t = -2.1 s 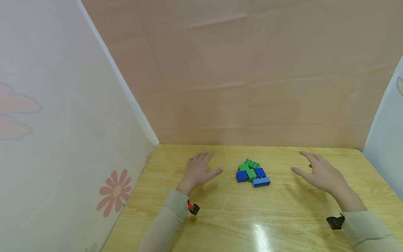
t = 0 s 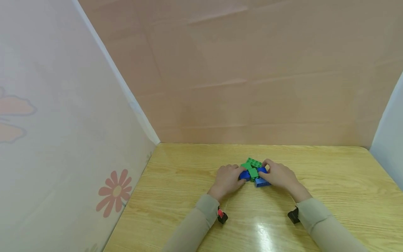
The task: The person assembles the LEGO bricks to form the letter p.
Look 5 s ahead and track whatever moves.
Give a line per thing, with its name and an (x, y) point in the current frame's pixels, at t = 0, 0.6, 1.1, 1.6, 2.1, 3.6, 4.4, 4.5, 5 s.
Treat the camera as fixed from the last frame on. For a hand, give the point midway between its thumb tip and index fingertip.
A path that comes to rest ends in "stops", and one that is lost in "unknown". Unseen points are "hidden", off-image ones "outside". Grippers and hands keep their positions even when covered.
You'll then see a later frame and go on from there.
dark blue square brick: (245, 175) (244, 175) (243, 174) (241, 175) (240, 175) (252, 188) (256, 197) stops
dark blue square brick: (263, 171) (263, 171) (266, 169) (269, 168) (271, 169) (261, 180) (256, 188) stops
left hand: (251, 177) (250, 176) (249, 176) (246, 174) (245, 176) (256, 190) (258, 195) stops
right hand: (265, 173) (265, 173) (269, 171) (274, 170) (277, 169) (269, 182) (263, 188) stops

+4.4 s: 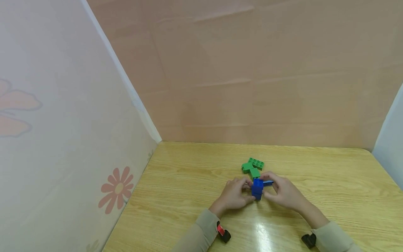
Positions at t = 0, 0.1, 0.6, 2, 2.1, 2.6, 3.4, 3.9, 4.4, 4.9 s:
right hand: (264, 188) (263, 188) (263, 189) (261, 189) (261, 190) (261, 190) (261, 190) (261, 190) (262, 188) (270, 181)

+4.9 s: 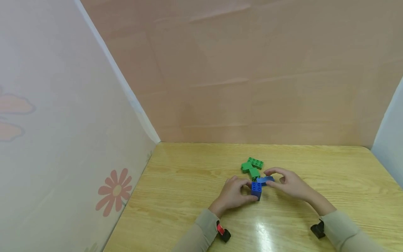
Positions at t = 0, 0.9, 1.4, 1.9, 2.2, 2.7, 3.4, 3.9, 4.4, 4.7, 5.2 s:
right hand: (270, 181) (270, 183) (273, 185) (273, 183) (273, 180) (271, 181) (267, 186) (266, 187) stops

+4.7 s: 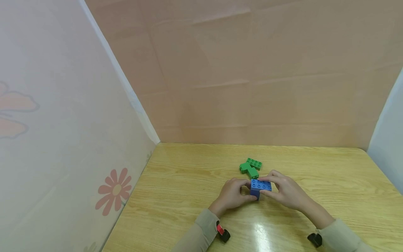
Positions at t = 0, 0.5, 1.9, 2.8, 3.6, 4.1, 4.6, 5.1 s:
green square brick: (253, 173) (253, 173) (253, 173) (253, 173) (254, 173) (254, 173) (257, 172) (263, 167)
right hand: (264, 189) (264, 189) (269, 174) (262, 173) (259, 175) (260, 176) (263, 173) (270, 165)

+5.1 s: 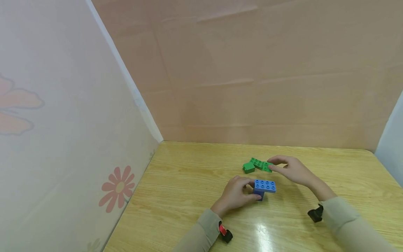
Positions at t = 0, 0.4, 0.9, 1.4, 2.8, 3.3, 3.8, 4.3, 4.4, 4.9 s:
green square brick: (267, 167) (265, 169) (263, 176) (262, 179) stops
right hand: (274, 165) (271, 168) (268, 174) (268, 177) (266, 179) (265, 180) (264, 181) (266, 173) (266, 170) (261, 166)

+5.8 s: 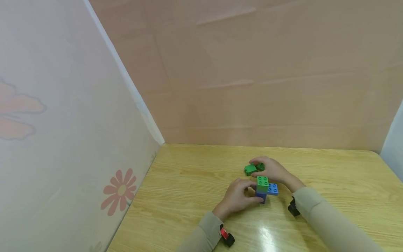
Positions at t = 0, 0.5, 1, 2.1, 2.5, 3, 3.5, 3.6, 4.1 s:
green square brick: (251, 169) (251, 171) (252, 168) (271, 170) (274, 174) (278, 182) (278, 184) stops
right hand: (255, 170) (255, 172) (255, 168) (277, 171) (283, 175) (287, 183) (288, 187) stops

